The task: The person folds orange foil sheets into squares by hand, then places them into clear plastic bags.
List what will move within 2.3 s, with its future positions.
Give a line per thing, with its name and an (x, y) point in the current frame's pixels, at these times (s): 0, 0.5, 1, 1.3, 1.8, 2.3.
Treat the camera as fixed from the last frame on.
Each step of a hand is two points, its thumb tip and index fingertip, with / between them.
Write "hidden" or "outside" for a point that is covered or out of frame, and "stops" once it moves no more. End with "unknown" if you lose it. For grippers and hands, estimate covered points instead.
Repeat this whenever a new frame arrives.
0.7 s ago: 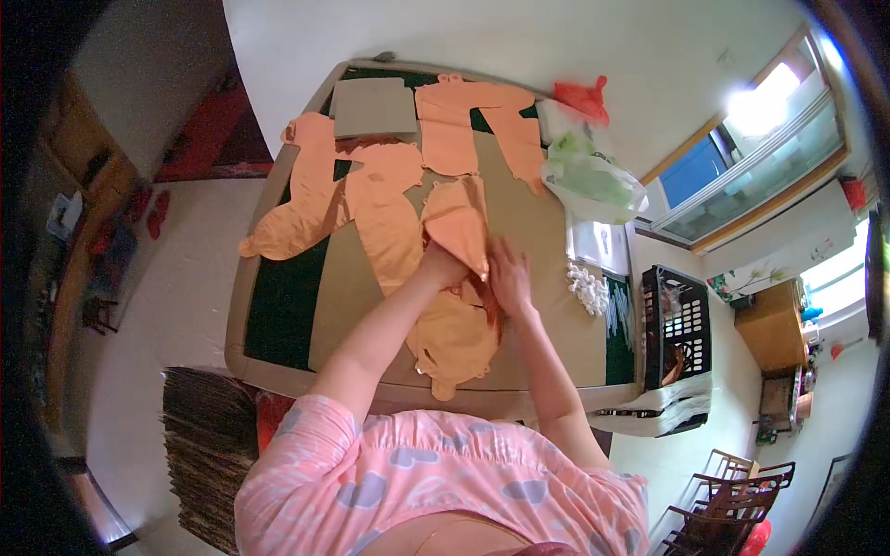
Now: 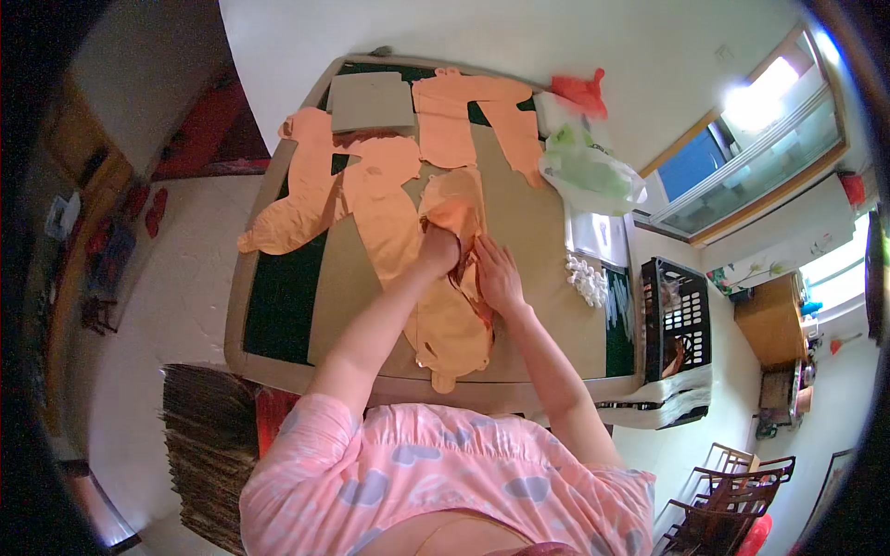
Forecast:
left hand: (463, 233)/(462, 214) (465, 276)/(469, 254) (463, 275)/(468, 255) (463, 274)/(468, 255) (451, 260)/(455, 239) (414, 319)/(418, 301)
right hand: (481, 262)/(479, 239) (484, 261)/(478, 242) (511, 349)/(491, 328) (513, 348)/(497, 332) (482, 271)/(477, 254) (483, 272)/(478, 254)

